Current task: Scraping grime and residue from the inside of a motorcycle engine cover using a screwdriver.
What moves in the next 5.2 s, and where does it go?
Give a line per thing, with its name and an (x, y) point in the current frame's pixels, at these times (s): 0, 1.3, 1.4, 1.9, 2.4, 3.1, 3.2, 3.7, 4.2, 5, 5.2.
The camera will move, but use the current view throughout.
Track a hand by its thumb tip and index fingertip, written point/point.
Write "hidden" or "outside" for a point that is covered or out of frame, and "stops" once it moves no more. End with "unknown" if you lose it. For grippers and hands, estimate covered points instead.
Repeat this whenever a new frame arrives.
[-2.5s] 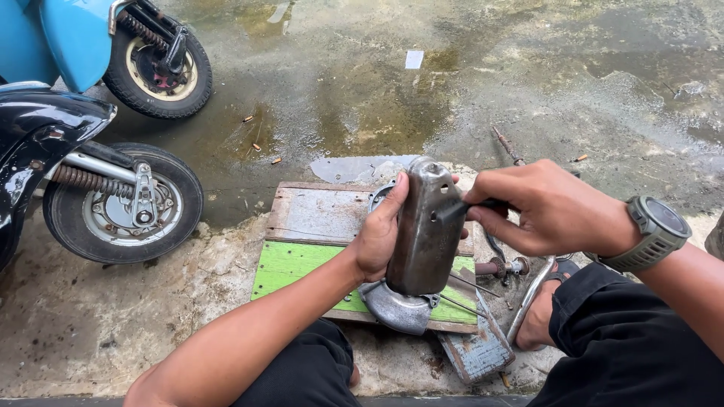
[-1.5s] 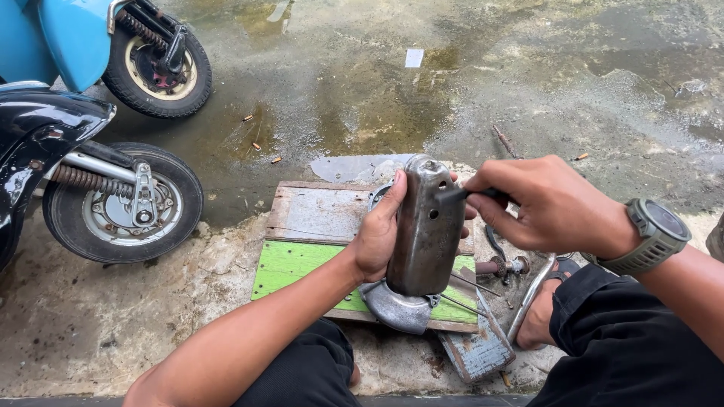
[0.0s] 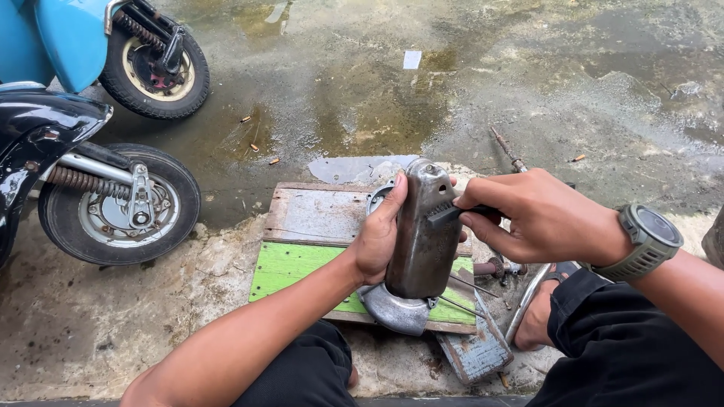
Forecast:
black-handled wire brush: (484, 213) (482, 216) (485, 201) (488, 188) (485, 192) (485, 201) (488, 187) (484, 197) (481, 213) (480, 212) (488, 187)
left hand: (400, 174)/(456, 183) (401, 173)/(455, 183) (400, 172)/(456, 181) (400, 173)/(465, 202) (399, 172)/(464, 197) (401, 172)/(456, 180) (401, 170)/(466, 198) (400, 172)/(456, 182) (399, 172)/(456, 182) (402, 172)/(457, 184) (401, 170)/(467, 203)
right hand: (465, 222)/(470, 216) (463, 226)/(466, 219) (467, 210)/(466, 206) (470, 200)/(471, 194) (469, 204)/(469, 196) (467, 211)/(468, 206) (473, 198)/(477, 191) (466, 209)/(468, 203) (462, 225)/(467, 220) (461, 223)/(466, 218) (471, 198)/(474, 191)

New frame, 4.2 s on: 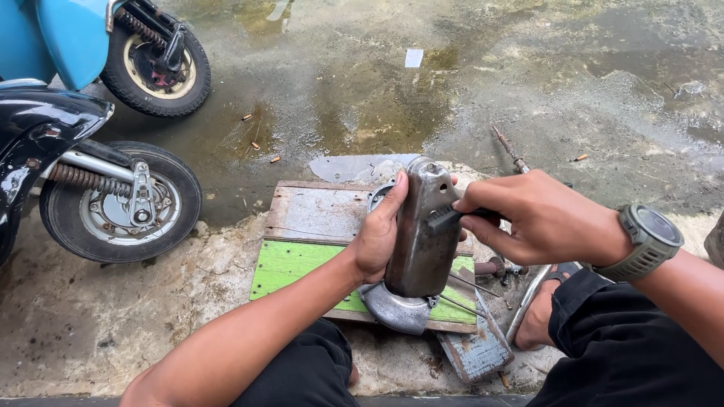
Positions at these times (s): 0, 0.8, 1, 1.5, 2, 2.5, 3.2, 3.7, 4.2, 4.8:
black-handled wire brush: (483, 214) (483, 213) (491, 187) (488, 199) (485, 210) (488, 194) (485, 212) (489, 192) (490, 191) (483, 211)
left hand: (401, 172)/(458, 183) (404, 172)/(459, 184) (403, 170)/(469, 203) (404, 173)/(460, 183) (401, 173)/(459, 184) (401, 171)/(461, 187) (401, 172)/(456, 181) (401, 173)/(463, 185) (405, 173)/(469, 196) (405, 174)/(461, 189)
right hand: (464, 226)/(469, 221) (463, 224)/(468, 219) (474, 199)/(476, 191) (469, 211)/(471, 205) (467, 223)/(470, 217) (471, 205)/(472, 202) (465, 221)/(468, 216) (471, 203)/(474, 198) (471, 202)/(477, 198) (464, 221)/(464, 213)

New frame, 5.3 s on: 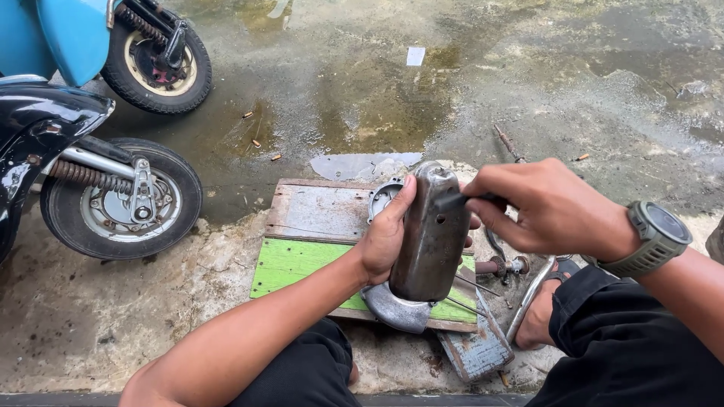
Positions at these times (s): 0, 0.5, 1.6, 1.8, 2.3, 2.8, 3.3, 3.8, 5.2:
black-handled wire brush: (488, 200) (490, 189) (496, 178) (501, 186) (501, 183) (491, 186) (491, 174) (502, 164) (505, 163)
left hand: (410, 175)/(470, 205) (408, 173)/(472, 204) (407, 175)/(464, 199) (410, 176)/(465, 195) (412, 175)/(467, 185) (414, 185)/(459, 199) (414, 184)/(462, 202) stops
right hand: (471, 210)/(472, 204) (474, 199)/(475, 193) (466, 203)/(459, 198) (465, 203)/(461, 208) (460, 207)/(453, 212) (464, 208)/(447, 214) (474, 197)/(447, 205) (492, 177)/(465, 185) (497, 174)/(469, 180)

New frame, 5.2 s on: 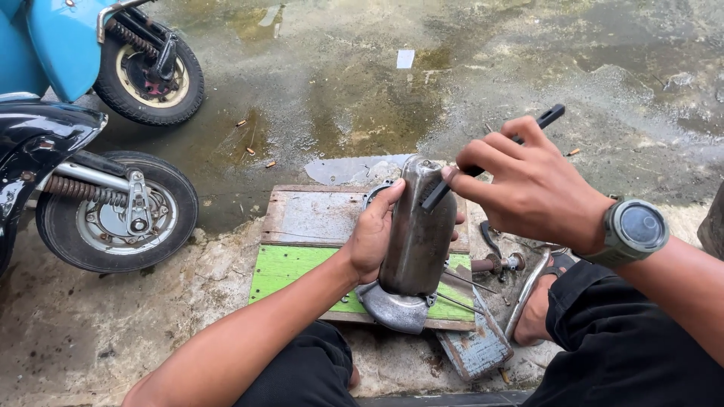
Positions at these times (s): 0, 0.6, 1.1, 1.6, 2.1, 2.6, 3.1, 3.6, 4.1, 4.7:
black-handled wire brush: (489, 159) (468, 198) (466, 198) (464, 201) (474, 186) (486, 168) (487, 173) (477, 184) (465, 197) (481, 174)
left hand: (402, 181)/(455, 201) (402, 182)/(444, 202) (401, 181)/(444, 198) (410, 185)/(436, 213) (411, 181)/(447, 188) (420, 184)/(426, 170) (427, 189)/(418, 179) (426, 188)/(420, 181) (429, 189)/(423, 187) (427, 187)/(423, 188)
right hand: (482, 171)/(455, 178) (459, 217)/(435, 228) (450, 226)/(430, 230) (452, 224)/(433, 230) (466, 217)/(429, 209) (484, 185)/(451, 185) (481, 196)/(446, 194) (465, 212)/(437, 209) (454, 224)/(436, 224) (471, 192)/(449, 194)

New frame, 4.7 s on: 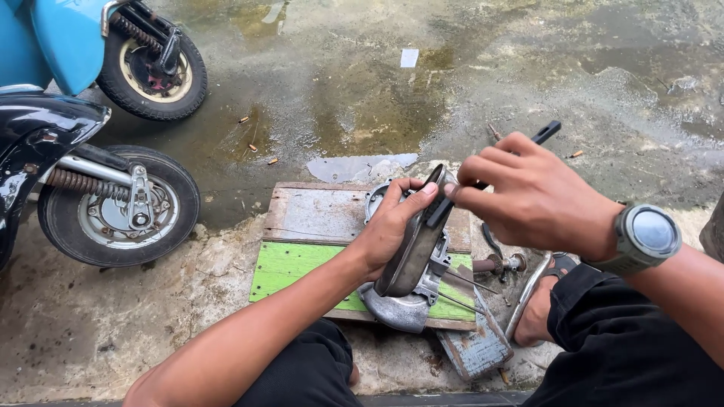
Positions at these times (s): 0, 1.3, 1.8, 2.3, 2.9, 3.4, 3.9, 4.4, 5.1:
black-handled wire brush: (488, 176) (494, 173) (497, 170) (477, 190) (501, 159) (498, 163) (483, 174) (468, 189) (479, 164)
left hand: (431, 188)/(427, 189) (434, 196)/(449, 198) (441, 208)/(453, 203) (443, 215)/(456, 194) (443, 223)/(456, 190) (439, 233)/(458, 201) (449, 227)/(454, 196) (446, 220)/(458, 198) (449, 217)/(457, 198)
right hand: (477, 194)/(454, 196) (476, 187)/(458, 190) (482, 190)/(452, 194) (469, 212)/(441, 215) (499, 173)/(458, 179) (499, 181)/(461, 182) (482, 209)/(445, 202) (474, 216)/(441, 211) (488, 202)/(448, 192)

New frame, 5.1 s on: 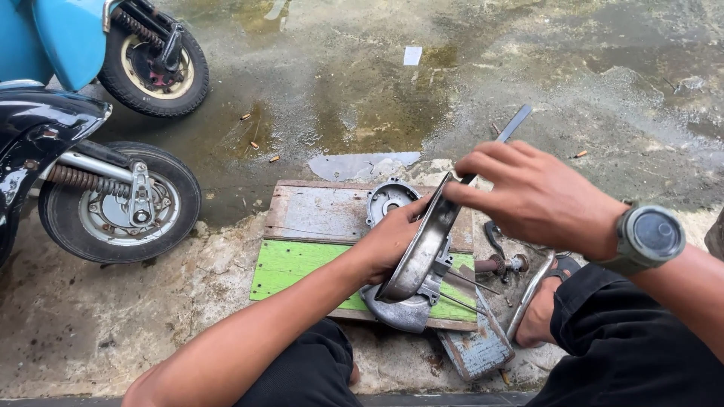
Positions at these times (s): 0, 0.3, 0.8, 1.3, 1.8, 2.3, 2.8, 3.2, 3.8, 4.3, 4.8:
black-handled wire brush: (481, 162) (485, 154) (491, 154) (480, 166) (472, 179) (479, 167) (492, 154) (487, 158) (481, 167) (471, 180) (473, 178)
right hand: (490, 200)/(450, 190) (492, 197)/(453, 188) (485, 196)/(451, 184) (475, 213)/(440, 204) (471, 235)/(436, 222) (481, 257)/(435, 208) (483, 193)/(446, 188) (478, 202)/(443, 194) (474, 240)/(438, 208) (460, 229)/(434, 225) (465, 233)/(432, 221)

